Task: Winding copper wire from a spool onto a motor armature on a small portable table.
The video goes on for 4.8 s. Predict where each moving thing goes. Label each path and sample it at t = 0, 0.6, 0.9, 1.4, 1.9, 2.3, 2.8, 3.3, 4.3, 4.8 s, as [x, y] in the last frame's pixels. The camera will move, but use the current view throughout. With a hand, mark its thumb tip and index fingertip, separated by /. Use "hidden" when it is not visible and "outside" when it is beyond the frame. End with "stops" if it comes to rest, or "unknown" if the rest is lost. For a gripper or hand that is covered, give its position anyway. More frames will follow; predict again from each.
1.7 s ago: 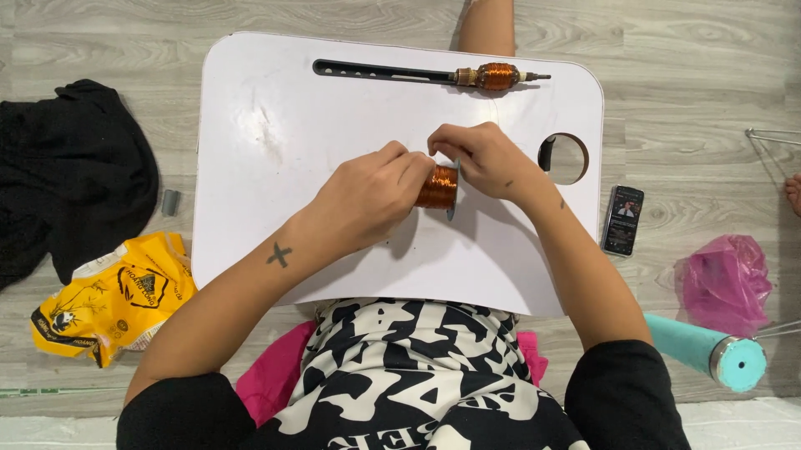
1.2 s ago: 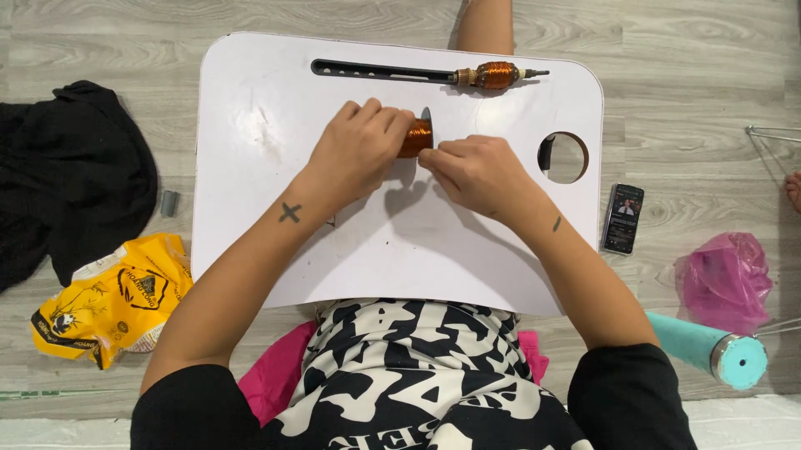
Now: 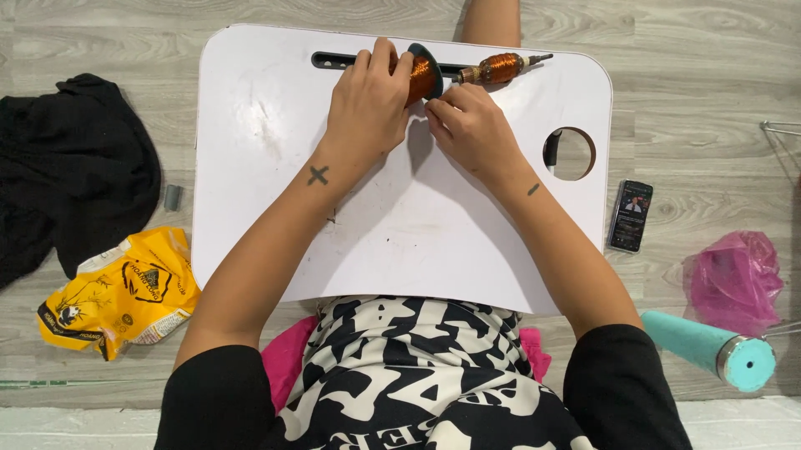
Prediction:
teal spool of copper wire: [414, 77] [414, 89] [401, 81] [397, 85] [392, 89] [354, 66] [266, 40] [253, 63] [120, 56] hidden
copper-wound motor armature: [499, 67] [495, 64] [492, 60] [487, 64] [482, 65] [494, 68] [491, 69] [487, 71] [525, 65] [490, 66]
left hand: [390, 93]/[402, 54] [393, 114]/[429, 64] [414, 116]/[388, 25] [412, 112]/[404, 75] [410, 112]/[398, 96] [378, 81]/[363, 73] [296, 48]/[277, 43] [283, 66]/[257, 56] [151, 54]/[91, 48] unknown
right hand: [431, 113]/[429, 110] [432, 105]/[428, 83] [430, 101]/[426, 88] [510, 72]/[488, 42] [499, 83]/[495, 50] [509, 88]/[499, 57] [503, 87]/[497, 58] [498, 89]/[494, 58] [534, 91]/[530, 50] [500, 82]/[504, 49]

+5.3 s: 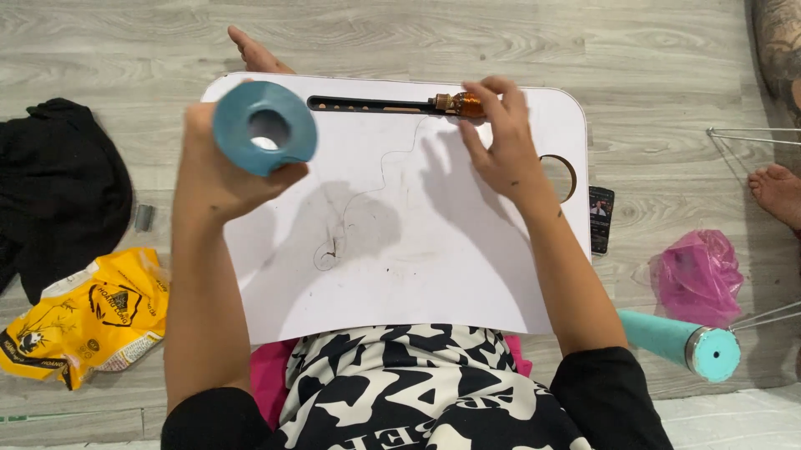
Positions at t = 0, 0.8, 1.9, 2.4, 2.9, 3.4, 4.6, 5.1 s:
teal spool of copper wire: hidden [329, 148] [359, 148] [386, 216] [362, 173] [390, 213] [377, 163] [381, 172]
right hand: [447, 136]/[443, 122] [408, 157]/[394, 167] [410, 179]/[406, 181] [402, 164]/[405, 161] [408, 186]/[402, 184] [397, 175]/[400, 174] [403, 162]/[402, 158] [404, 160]/[404, 157]

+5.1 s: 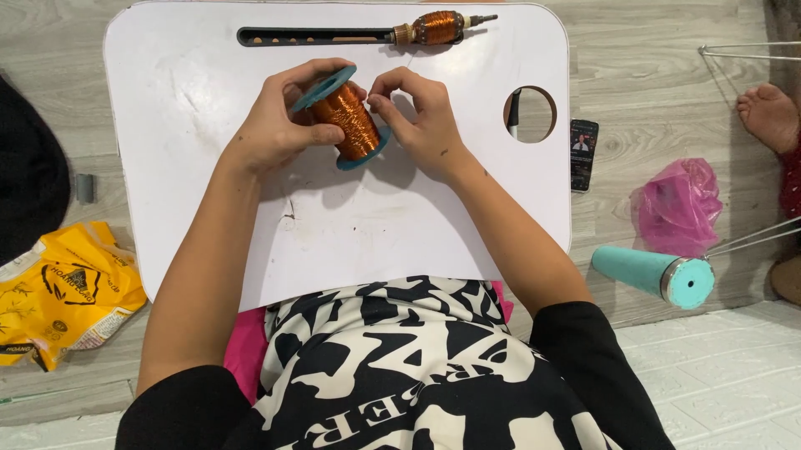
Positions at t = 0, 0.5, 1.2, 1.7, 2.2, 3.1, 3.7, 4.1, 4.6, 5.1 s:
teal spool of copper wire: [345, 119] [332, 102] [301, 40] [315, 105] [342, 171] [319, 138] [294, 104] [318, 122] [337, 168] [316, 96]
copper-wound motor armature: [438, 27] [431, 25] [394, 20] [362, 14] stops
left hand: [341, 147]/[350, 69] [327, 122]/[323, 64] [328, 64]/[269, 30] [320, 135]/[311, 67] [318, 209]/[335, 140] [308, 173]/[303, 103] [311, 155]/[288, 83] [319, 166]/[302, 97] [326, 208]/[315, 138] [324, 138]/[287, 65]
right hand: [371, 103]/[371, 99] [371, 103]/[357, 92] [348, 112]/[343, 106] [353, 107]/[346, 105] [367, 130]/[364, 131] [362, 165]/[346, 160] [353, 191]/[339, 187] [361, 180]/[349, 179] [364, 134]/[347, 134] [337, 157]/[324, 159]

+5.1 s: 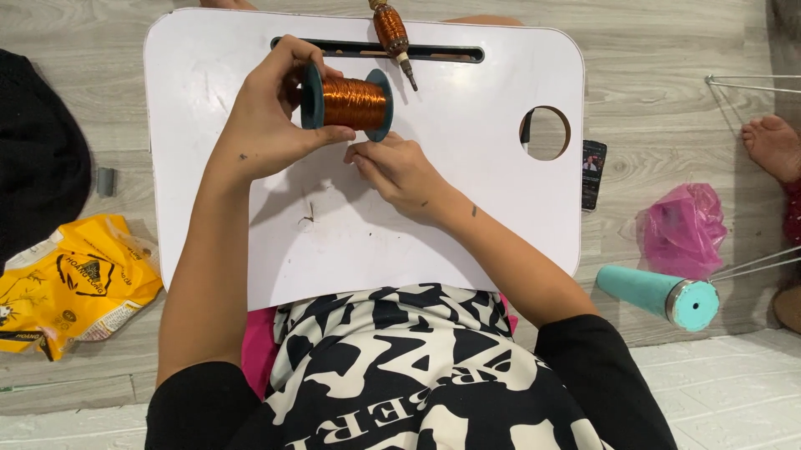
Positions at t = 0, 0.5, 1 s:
left hand: [352, 144]/[324, 74] [341, 140]/[351, 81] [360, 151]/[379, 84]
right hand: [361, 163]/[349, 164] [361, 158]/[357, 149] [379, 139]/[381, 133]

